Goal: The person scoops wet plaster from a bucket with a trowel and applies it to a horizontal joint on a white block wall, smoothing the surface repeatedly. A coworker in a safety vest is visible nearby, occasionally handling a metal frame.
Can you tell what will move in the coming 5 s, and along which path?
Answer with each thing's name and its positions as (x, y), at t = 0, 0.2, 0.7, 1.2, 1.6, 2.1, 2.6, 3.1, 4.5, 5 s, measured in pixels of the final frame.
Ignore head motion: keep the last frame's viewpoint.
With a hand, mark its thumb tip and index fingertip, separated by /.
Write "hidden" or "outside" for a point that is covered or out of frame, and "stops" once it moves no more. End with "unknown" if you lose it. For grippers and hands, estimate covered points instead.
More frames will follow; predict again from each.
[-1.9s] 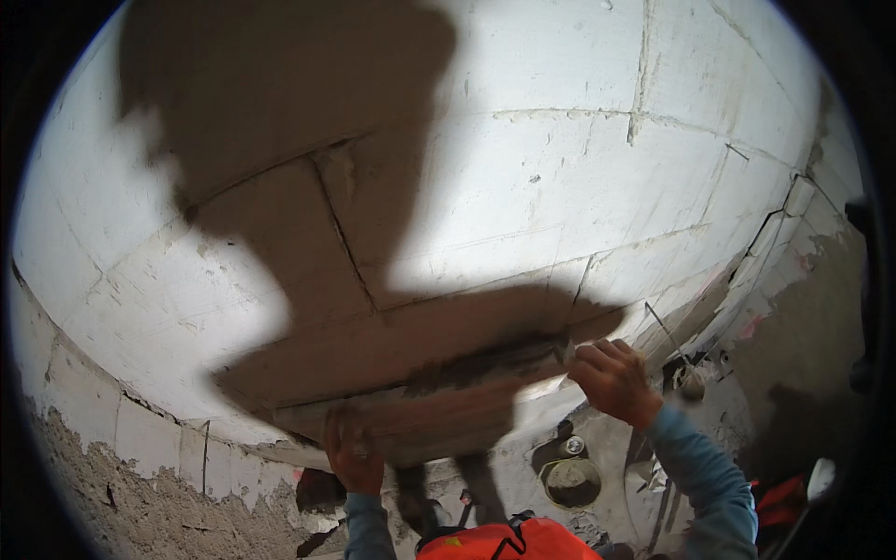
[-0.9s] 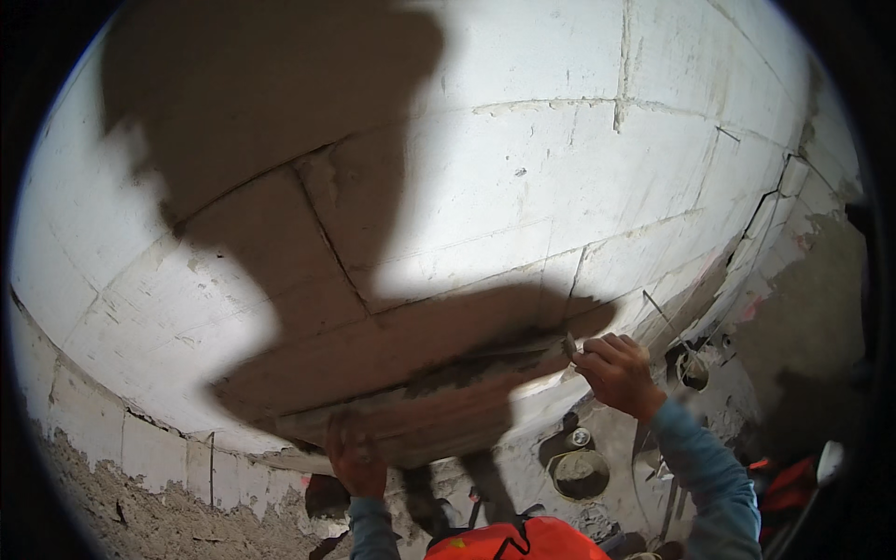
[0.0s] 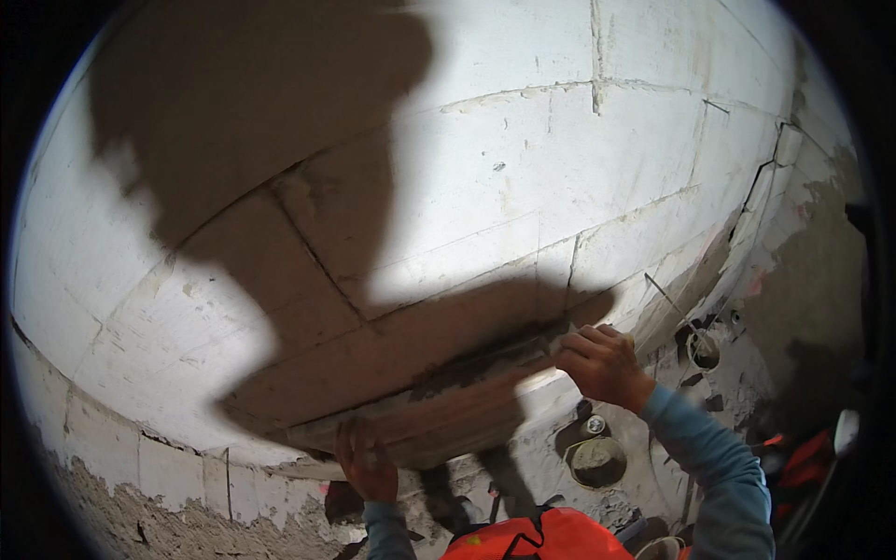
metal plastering trowel: (529, 351) (510, 369) (615, 467) (600, 474) (593, 462) (621, 468) (490, 406) (417, 390) (463, 381) (457, 382)
left hand: (376, 443)/(362, 422) (376, 443)/(364, 424) (440, 493)/(428, 473) outside/(460, 557) outside outside (413, 550)/(410, 547) outside (315, 433)/(316, 431) (309, 435)/(312, 431)
right hand: (566, 362)/(564, 359) (555, 382)/(554, 369) (607, 510)/(610, 508) (604, 485)/(608, 487) (588, 472)/(583, 480) (619, 490)/(621, 493) (536, 469)/(545, 449) (464, 422)/(458, 408) (508, 405)/(504, 390) (505, 399)/(500, 382)

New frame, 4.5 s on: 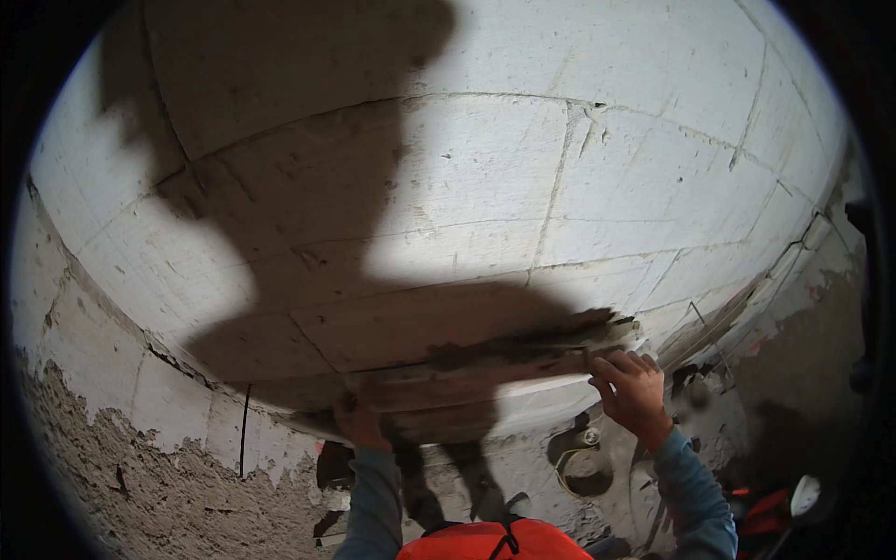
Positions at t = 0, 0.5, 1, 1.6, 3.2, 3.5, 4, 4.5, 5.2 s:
metal plastering trowel: (557, 351) (549, 352) (534, 354) (540, 348) (531, 360) (538, 357) (585, 352) (669, 336) (586, 381)
right hand: (595, 381)/(596, 365) (591, 375)/(591, 359) (573, 374)/(570, 357) (583, 369)/(582, 355) (568, 376)/(571, 367) (582, 375)/(584, 366) (626, 351)/(625, 349) (703, 339)/(703, 340) (617, 398)/(616, 418)

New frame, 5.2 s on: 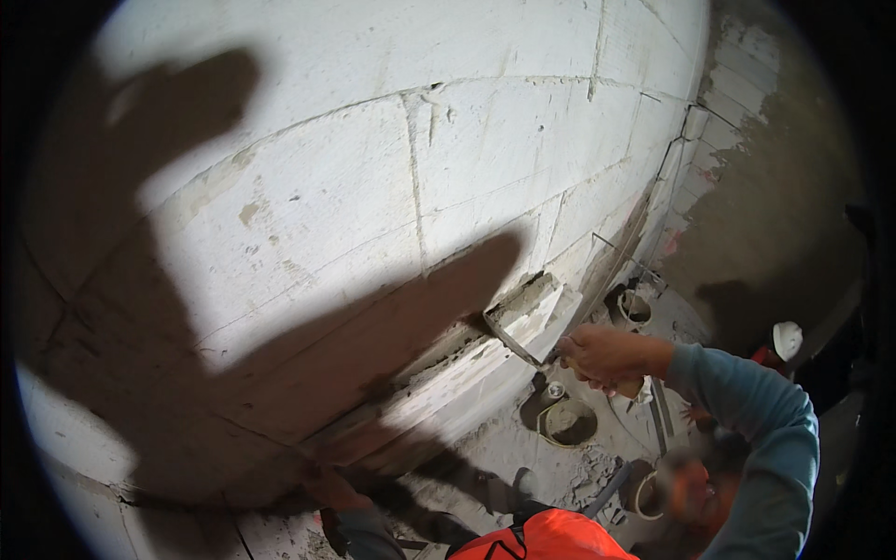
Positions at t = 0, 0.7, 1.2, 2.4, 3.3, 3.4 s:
metal plastering trowel: (524, 350) (568, 327) (562, 324) (570, 281) (586, 444) (587, 436)
left hand: (313, 451)/(309, 446) (321, 448)/(318, 440) (300, 454)/(289, 446) (297, 462)/(287, 453) (283, 487)/(278, 484) (292, 493)/(286, 494)
right hand: (561, 352)/(568, 370) (590, 355)/(579, 369) (582, 354)/(590, 353) (607, 278)/(605, 275) (596, 462)/(594, 463) (594, 458)/(594, 459)

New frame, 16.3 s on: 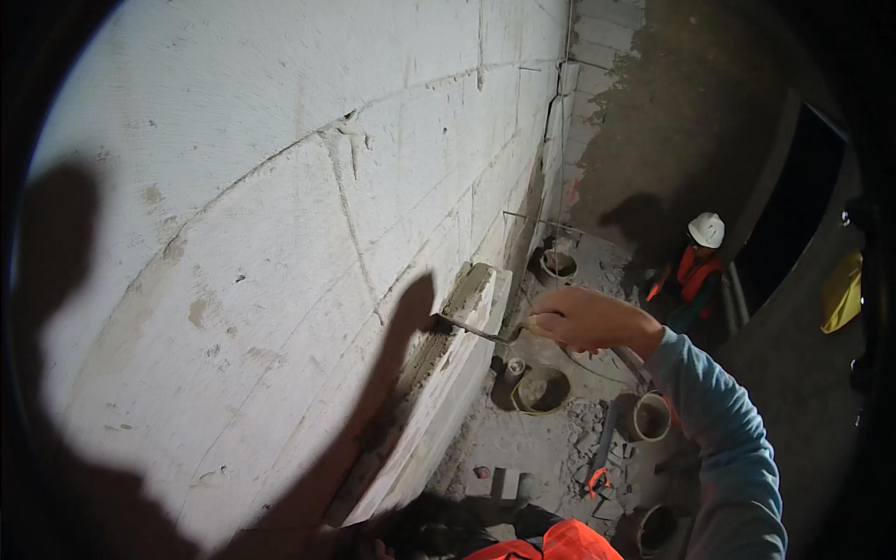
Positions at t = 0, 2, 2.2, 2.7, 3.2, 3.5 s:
metal plastering trowel: (483, 332) (456, 367) (477, 350) (440, 419) (442, 434) (432, 445)
right hand: (543, 325)/(546, 333) (486, 422)/(490, 409) (542, 391)/(536, 376) (514, 454)/(509, 446) (508, 480)/(508, 448) (500, 478)/(498, 448)

